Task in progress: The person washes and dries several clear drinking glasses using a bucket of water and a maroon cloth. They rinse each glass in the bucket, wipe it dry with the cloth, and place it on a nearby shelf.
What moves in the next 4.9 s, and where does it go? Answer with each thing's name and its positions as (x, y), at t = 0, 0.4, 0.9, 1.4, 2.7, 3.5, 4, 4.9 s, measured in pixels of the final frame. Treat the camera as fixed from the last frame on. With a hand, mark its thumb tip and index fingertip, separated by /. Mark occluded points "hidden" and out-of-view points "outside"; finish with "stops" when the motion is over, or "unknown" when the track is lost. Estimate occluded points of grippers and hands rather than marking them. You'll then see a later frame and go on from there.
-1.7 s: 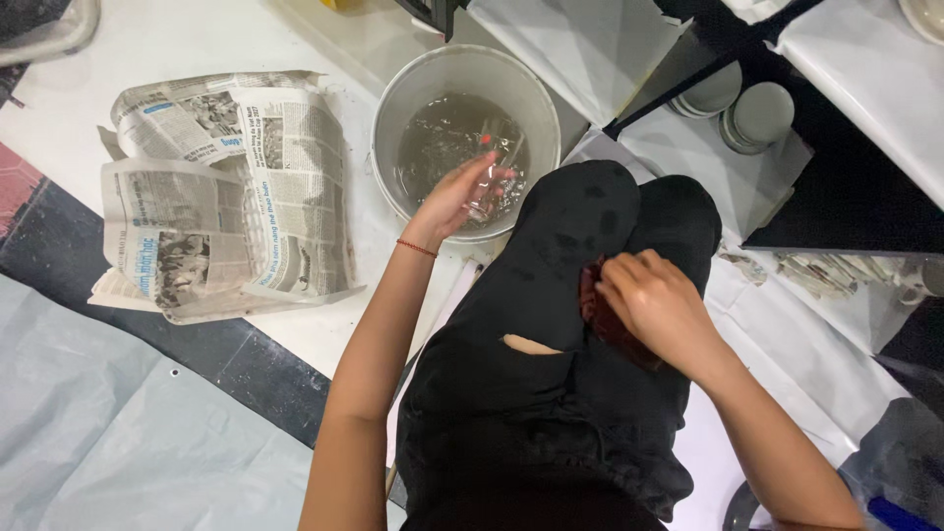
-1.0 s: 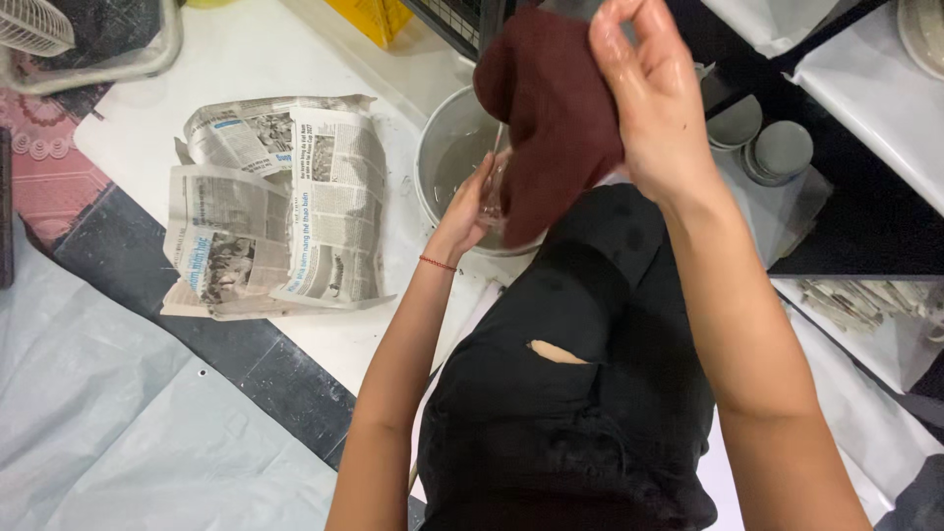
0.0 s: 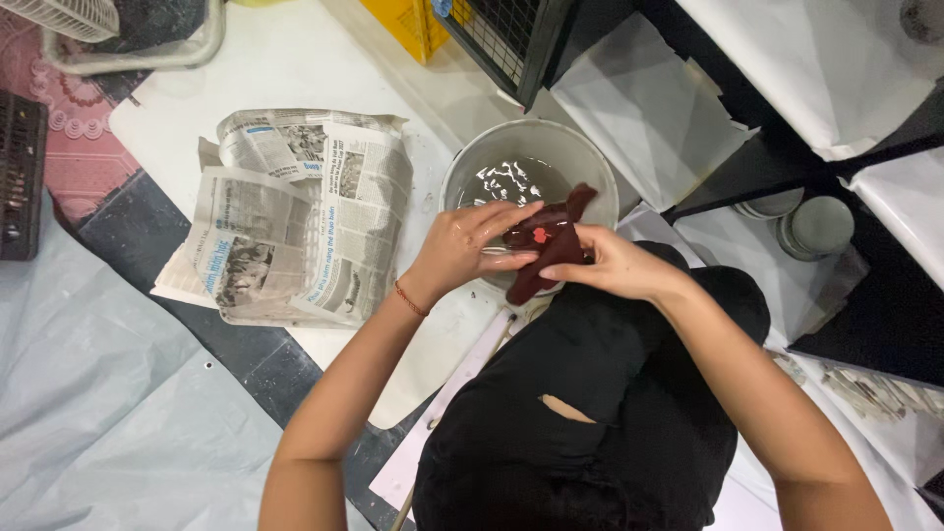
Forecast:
clear drinking glass with red sticker: (513, 240) (511, 250) (508, 239) (495, 239) (499, 248) (515, 216) (525, 185) (505, 177)
maroon cloth: (550, 243) (558, 247) (525, 269) (562, 227) (525, 234) (547, 209) (552, 207) (539, 194)
left hand: (536, 261)/(541, 201) (515, 283)/(538, 229) (516, 233)/(526, 206) (482, 266)/(498, 223) (556, 204)/(528, 224) (522, 183)/(534, 166) (563, 250)/(565, 203) (547, 221)/(540, 197)
right hand: (547, 273)/(535, 253) (556, 275)/(533, 256) (532, 264)/(517, 249) (570, 242)/(565, 238) (539, 253)/(536, 225) (538, 219)/(546, 179) (546, 192)/(560, 148) (529, 198)/(526, 178)

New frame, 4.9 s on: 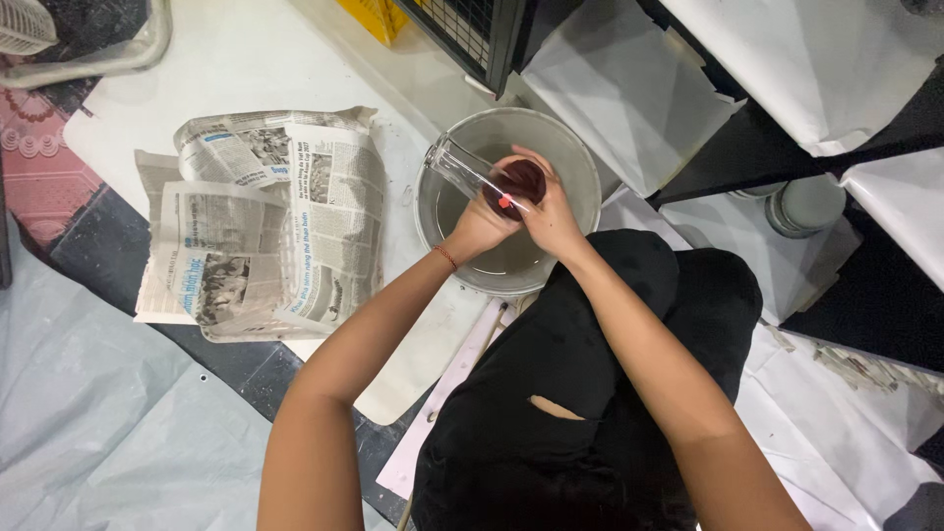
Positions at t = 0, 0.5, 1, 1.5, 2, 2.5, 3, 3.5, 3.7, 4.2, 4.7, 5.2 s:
clear drinking glass with red sticker: (476, 176) (476, 171) (477, 174) (480, 197) (475, 196) (451, 199) (443, 213) (450, 215) (456, 215) (461, 217) (457, 216) (457, 233)
maroon cloth: (518, 186) (518, 182) (522, 182) (514, 188) (508, 201) (534, 193) (526, 229) (522, 217) (505, 222) (476, 214) (494, 231) (460, 238)
left hand: (527, 214)/(520, 188) (517, 212)/(509, 190) (522, 233)/(516, 184) (441, 135)/(459, 134) (455, 147)/(461, 151) (407, 174)/(417, 183) (404, 183)/(412, 193) (405, 177)/(414, 189) (404, 177)/(414, 188) (413, 170)/(414, 177) (406, 173)/(410, 178) (423, 187)/(420, 185)
right hand: (504, 196)/(499, 175) (507, 191)/(507, 171) (513, 190)/(508, 171) (502, 199)/(499, 164) (511, 203)/(506, 185) (546, 207)/(548, 170) (534, 230)/(563, 193) (546, 232)/(570, 209) (491, 249)/(501, 223) (502, 254)/(469, 223) (503, 235)/(517, 223) (485, 277)/(472, 244)

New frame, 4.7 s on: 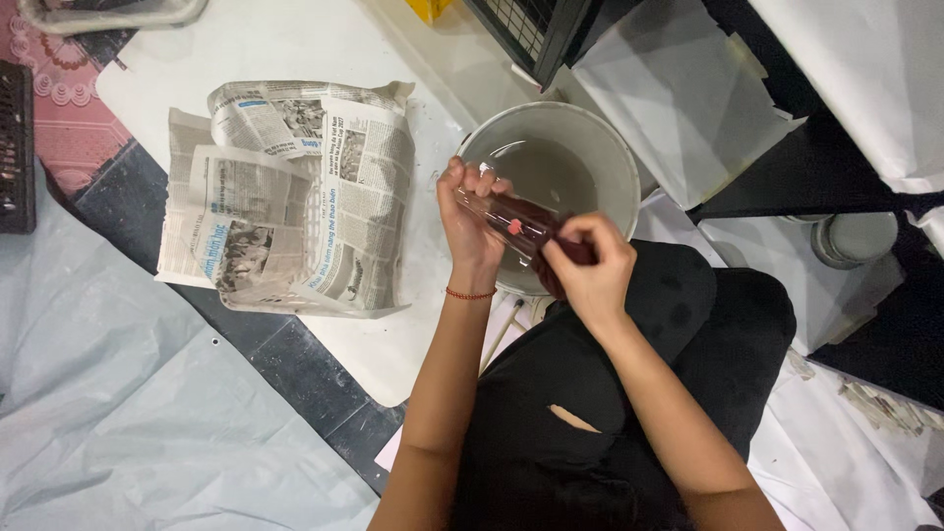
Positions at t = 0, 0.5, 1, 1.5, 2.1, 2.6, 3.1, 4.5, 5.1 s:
clear drinking glass with red sticker: (501, 217) (499, 233) (495, 221) (507, 212) (520, 198) (507, 205) (466, 175) (508, 239) hidden
maroon cloth: (538, 236) (502, 239) (508, 246) (514, 244) (529, 209) (522, 252) (583, 229) (590, 177) (526, 250)
left hand: (453, 168)/(457, 174) (468, 184)/(466, 180) (464, 163)/(470, 161) (489, 157)/(492, 165) (524, 152)/(521, 156) (503, 159)/(499, 164) (431, 137)/(437, 153) (463, 190)/(503, 194) (515, 210)/(543, 185)
right hand: (547, 241)/(564, 230) (525, 282)/(513, 247) (519, 266)/(502, 225) (523, 258)/(500, 209) (538, 254)/(520, 207) (539, 253)/(507, 201) (627, 241)/(584, 171) (642, 129)/(620, 126) (483, 332)/(490, 244)

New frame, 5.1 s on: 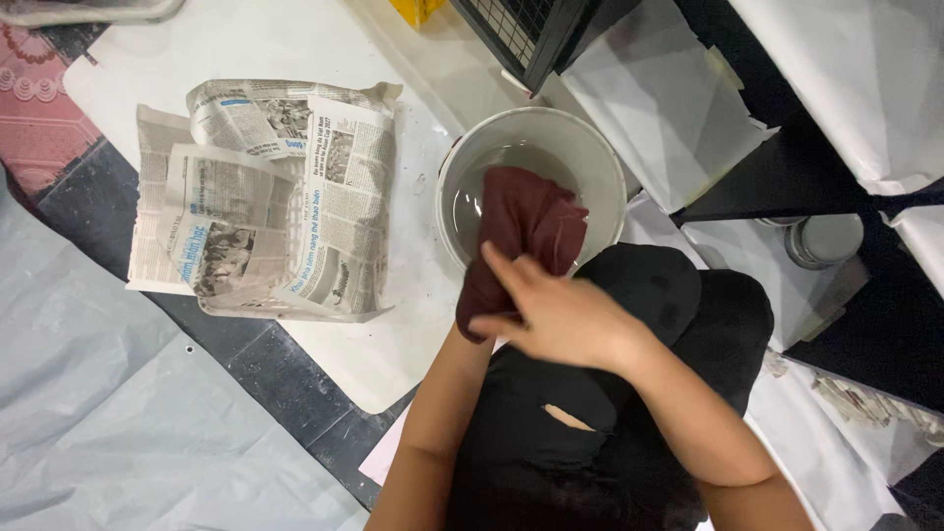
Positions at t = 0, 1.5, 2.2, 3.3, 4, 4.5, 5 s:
clear drinking glass with red sticker: hidden hidden hidden hidden (541, 185) (483, 207) (474, 222)
maroon cloth: (524, 243) (510, 245) (497, 238) (532, 192) (573, 213) (559, 207) (632, 224)
left hand: (513, 205)/(538, 183) (528, 256)/(525, 242) (521, 239)/(514, 228) (535, 171)/(533, 138) (580, 201)/(550, 152) (476, 180)/(486, 193) (449, 188)/(458, 202)
right hand: (483, 321)/(491, 235) (560, 219)/(533, 181) (527, 202)/(517, 184) (516, 221)/(547, 181) (532, 208)/(545, 175) (555, 204)/(571, 176) (641, 228)/(675, 229)

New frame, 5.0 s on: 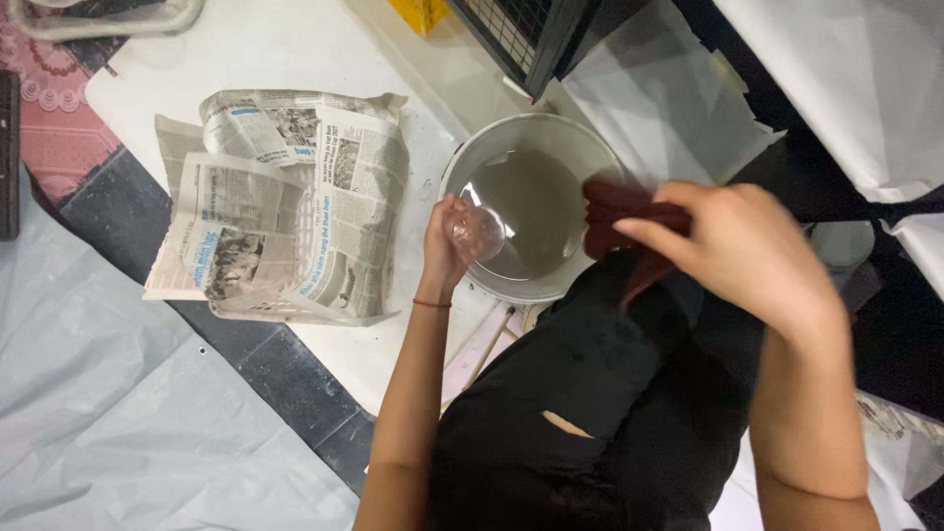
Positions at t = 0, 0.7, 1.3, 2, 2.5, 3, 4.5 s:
clear drinking glass with red sticker: (474, 229) (494, 238) (488, 241) (494, 261) (484, 246) (487, 257) (454, 213)
maroon cloth: (627, 229) (655, 271) (524, 244) (510, 268) (519, 255) (493, 264) (462, 225)
left hand: (448, 195)/(458, 209) (441, 200)/(463, 216) (430, 206)/(455, 222) (440, 211)/(461, 231) (420, 207)/(442, 222) (444, 204)/(464, 222) (411, 174)/(423, 190)
right hand: (636, 233)/(670, 232) (678, 295)/(736, 229) (551, 298)/(538, 262) (518, 276)/(504, 264) (542, 281)/(531, 244) (522, 285)/(490, 251) (474, 220)/(491, 191)

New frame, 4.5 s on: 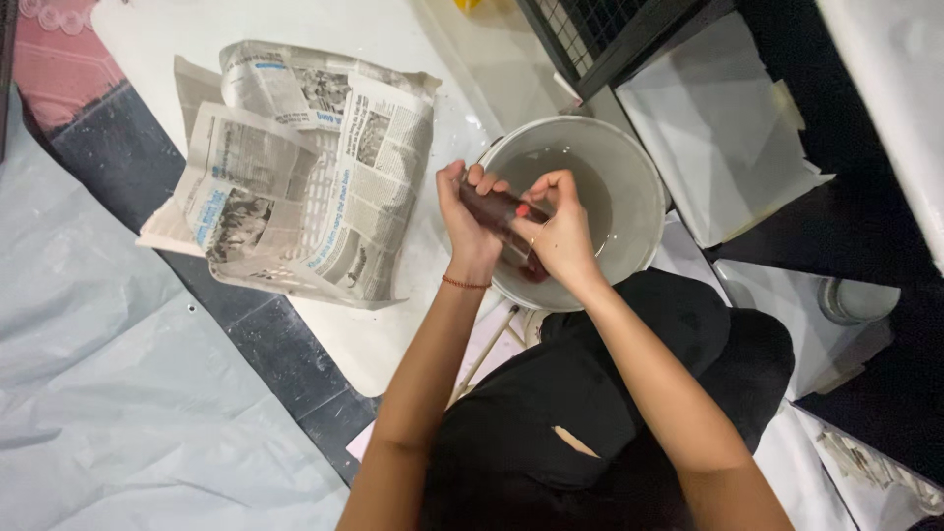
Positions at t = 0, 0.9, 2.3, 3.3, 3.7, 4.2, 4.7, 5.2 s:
clear drinking glass with red sticker: (496, 208) (464, 192) (498, 207) (514, 205) (451, 177) (507, 203) (616, 201) (721, 193)
maroon cloth: (503, 221) (535, 238) (514, 226) (529, 220) (589, 219) (548, 218) (641, 243) (868, 173)
left hand: (456, 161)/(465, 179) (408, 148)/(428, 170) (457, 152)/(459, 162) (490, 160)/(495, 173) (413, 138)/(419, 157) (478, 149)/(479, 157) (608, 117)/(595, 108) (719, 224)/(735, 175)
right hand: (516, 218)/(540, 189) (546, 242)/(533, 209) (523, 226)/(531, 178) (528, 207)/(550, 201) (615, 207)/(593, 185) (526, 259)/(562, 190) (673, 191)/(609, 200) (814, 197)/(870, 158)

